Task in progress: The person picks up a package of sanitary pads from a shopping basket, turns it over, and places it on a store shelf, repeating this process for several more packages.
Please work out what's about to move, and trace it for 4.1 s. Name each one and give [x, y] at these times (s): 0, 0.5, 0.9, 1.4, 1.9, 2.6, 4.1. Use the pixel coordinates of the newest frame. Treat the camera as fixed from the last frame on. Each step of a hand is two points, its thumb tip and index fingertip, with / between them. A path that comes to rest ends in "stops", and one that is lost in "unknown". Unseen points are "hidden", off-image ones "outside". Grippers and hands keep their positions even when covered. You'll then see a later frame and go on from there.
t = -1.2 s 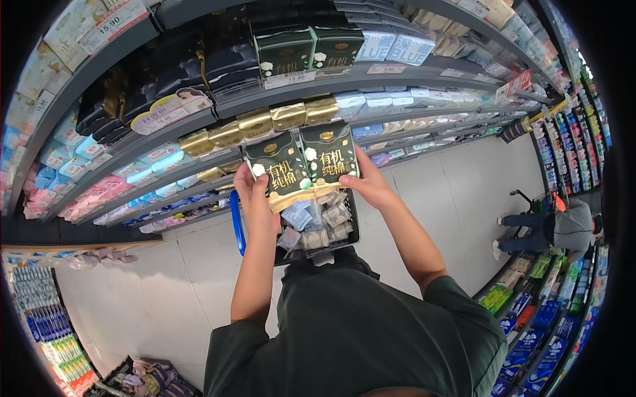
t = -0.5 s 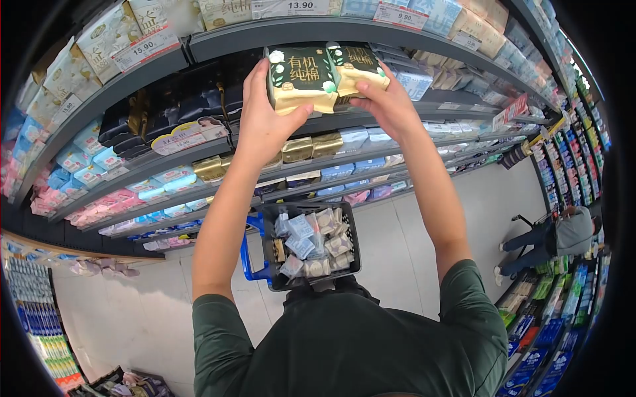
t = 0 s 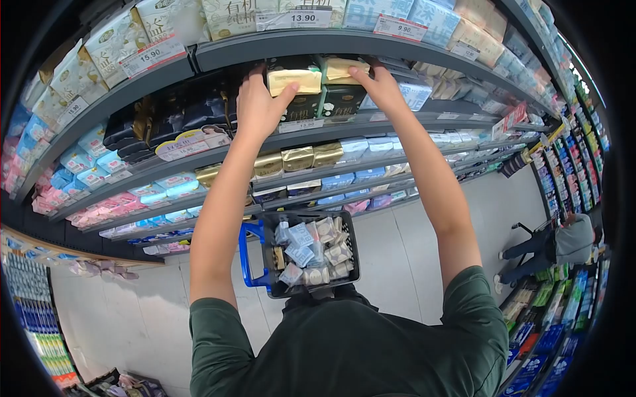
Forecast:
black shopping basket with blue handle: [309, 251] [309, 251] [309, 251] [309, 251] [309, 251] [318, 242] [388, 223]
left hand: [296, 87]/[262, 67] [303, 92]/[268, 70] [305, 95]/[270, 70] [295, 97]/[269, 73] [243, 236]/[228, 222] [271, 251]/[262, 242] [352, 242]/[341, 236]
right hand: [349, 71]/[359, 60] [355, 71]/[356, 56] [365, 70]/[362, 58] [359, 73]/[359, 61] [391, 196]/[391, 187] [355, 254]/[354, 247] [390, 251]/[391, 247]

